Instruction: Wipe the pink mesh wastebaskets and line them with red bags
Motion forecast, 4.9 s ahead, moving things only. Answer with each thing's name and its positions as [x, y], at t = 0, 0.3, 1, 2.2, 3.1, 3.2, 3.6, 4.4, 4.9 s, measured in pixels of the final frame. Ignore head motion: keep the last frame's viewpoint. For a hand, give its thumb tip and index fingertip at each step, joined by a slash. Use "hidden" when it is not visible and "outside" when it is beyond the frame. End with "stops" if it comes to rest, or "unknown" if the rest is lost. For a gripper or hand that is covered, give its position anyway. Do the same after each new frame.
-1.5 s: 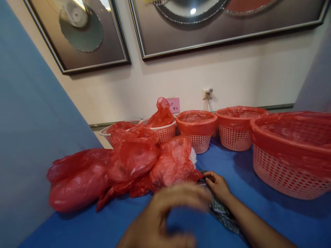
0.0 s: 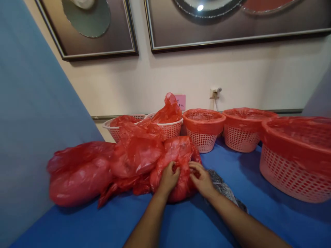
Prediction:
left hand: [178, 168]/[179, 167] [179, 171]/[180, 166] [176, 171]/[178, 162] [174, 194]/[179, 183] [152, 147]/[150, 145] unknown

